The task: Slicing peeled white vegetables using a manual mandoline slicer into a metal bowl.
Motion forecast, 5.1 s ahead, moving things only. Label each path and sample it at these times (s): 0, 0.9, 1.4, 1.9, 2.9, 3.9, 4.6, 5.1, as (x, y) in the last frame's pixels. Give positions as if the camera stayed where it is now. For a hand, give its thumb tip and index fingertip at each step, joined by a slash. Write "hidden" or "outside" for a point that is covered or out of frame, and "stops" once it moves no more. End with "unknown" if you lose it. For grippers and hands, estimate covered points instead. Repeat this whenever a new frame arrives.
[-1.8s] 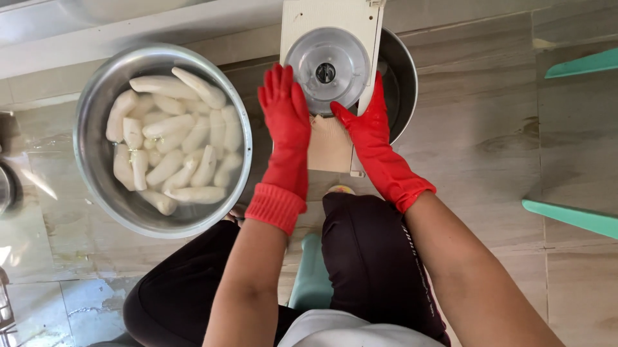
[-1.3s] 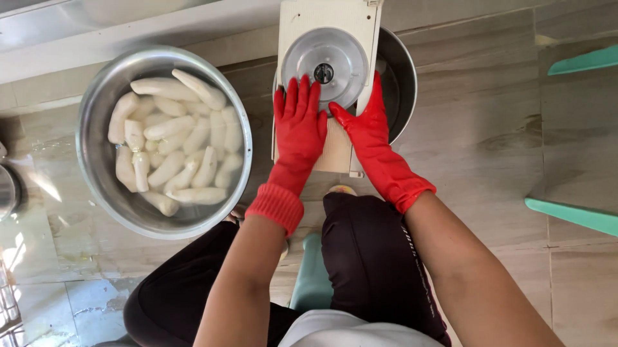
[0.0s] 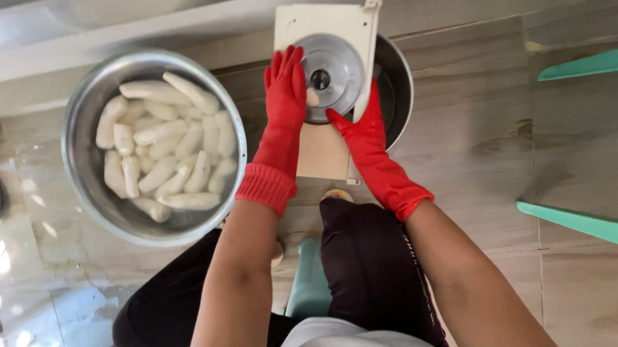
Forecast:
peeled white root vegetable: (222, 175) (222, 175) (222, 175) (225, 160) (293, 138) (304, 112) (313, 103) (312, 91)
left hand: (296, 68)/(300, 50) (301, 157)/(303, 139) (220, 167)/(214, 164) (227, 157)/(230, 155) (311, 143)/(283, 121) (271, 101)/(245, 79) (324, 104)/(293, 77) (322, 88)/(294, 63)

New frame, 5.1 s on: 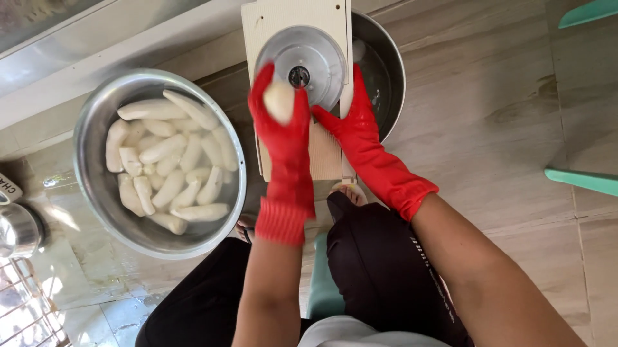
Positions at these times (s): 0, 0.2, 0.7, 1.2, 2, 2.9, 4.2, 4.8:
peeled white root vegetable: (280, 102) (278, 110) (279, 117) (281, 122) (272, 79) (275, 95) (274, 81) (274, 93)
left hand: (301, 88)/(267, 67) (300, 98)/(265, 81) (300, 105)/(265, 89) (299, 106)/(267, 92) (291, 68)/(255, 53) (295, 80)/(259, 65) (293, 69)/(256, 52) (293, 77)/(258, 63)

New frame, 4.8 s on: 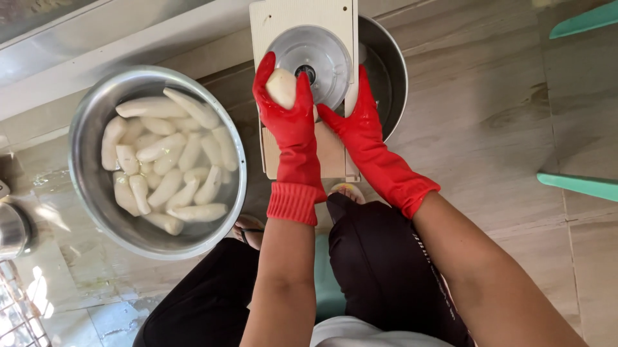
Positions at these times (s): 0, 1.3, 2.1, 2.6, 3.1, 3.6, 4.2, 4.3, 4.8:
peeled white root vegetable: (283, 90) (280, 70) (289, 124) (285, 97) (281, 72) (280, 70) (281, 81) (277, 71) (281, 108)
left hand: (302, 75)/(268, 60) (301, 59)/(265, 43) (308, 109)/(277, 94) (304, 83)/(272, 65) (301, 61)/(267, 47) (300, 57)/(264, 43) (299, 64)/(265, 51) (297, 57)/(262, 43) (299, 97)/(267, 84)

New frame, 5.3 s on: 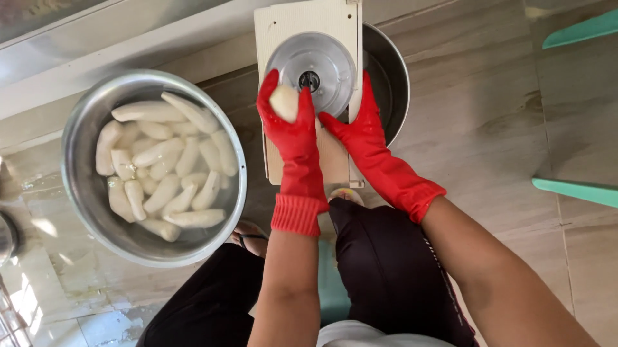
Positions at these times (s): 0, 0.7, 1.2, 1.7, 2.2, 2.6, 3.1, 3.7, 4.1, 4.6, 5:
peeled white root vegetable: (285, 103) (285, 75) (287, 93) (287, 69) (287, 103) (285, 97) (288, 126) (275, 110) (276, 118) (283, 116) (282, 115)
left hand: (303, 88)/(269, 75) (305, 65)/(272, 48) (306, 81)/(273, 66) (306, 57)/(272, 41) (307, 93)/(275, 77) (304, 81)/(269, 68) (306, 112)/(276, 97) (288, 89)/(235, 77) (290, 117)/(244, 94) (301, 117)/(254, 94) (302, 117)/(254, 95)
right hand: (319, 115)/(362, 74) (320, 115)/(361, 71) (322, 116)/(364, 73) (318, 115)/(361, 70) (320, 116)/(364, 74) (319, 114)/(362, 74) (321, 114)/(365, 73) (321, 107)/(362, 72) (356, 77)/(366, 78) (320, 82)/(328, 84) (343, 107)/(347, 108)

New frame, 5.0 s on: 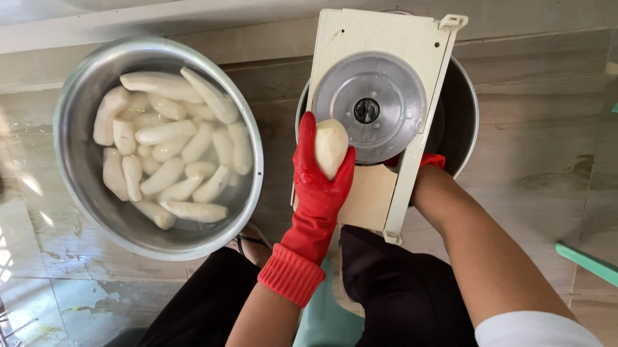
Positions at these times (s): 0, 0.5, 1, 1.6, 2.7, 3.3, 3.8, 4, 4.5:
bunch of thin white vegetable slices: hidden hidden (438, 131) (426, 154) (440, 153) (425, 165) (428, 167) (438, 163) (445, 159)
right hand: (385, 133)/(386, 132) (391, 112)/(392, 113) (430, 123)/(442, 117) (427, 146)/(441, 121) (437, 162)/(451, 127) (421, 175)/(424, 135) (435, 167)/(437, 135) (441, 158)/(440, 135) (442, 162)/(440, 142)

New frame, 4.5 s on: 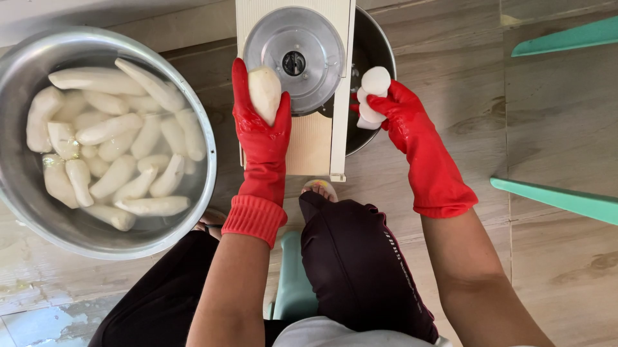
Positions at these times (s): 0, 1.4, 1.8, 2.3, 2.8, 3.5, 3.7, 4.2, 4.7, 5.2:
peeled white root vegetable: (265, 93) (266, 93) (251, 91) (261, 153) (263, 158) (294, 141) (294, 133) (295, 134) (292, 102) (292, 120)
left hand: (282, 96)/(237, 65) (284, 96)/(238, 64) (266, 93)/(220, 67) (259, 144)/(223, 121) (273, 166)/(241, 141) (306, 145)/(289, 125) (305, 142)/(287, 120) (302, 138)/(285, 120) (303, 109)/(287, 91) (301, 128)/(285, 112)
right hand: (369, 98)/(367, 83) (360, 93)/(368, 87) (348, 91)/(370, 68) (305, 97)/(363, 59) (306, 98)/(360, 61) stops

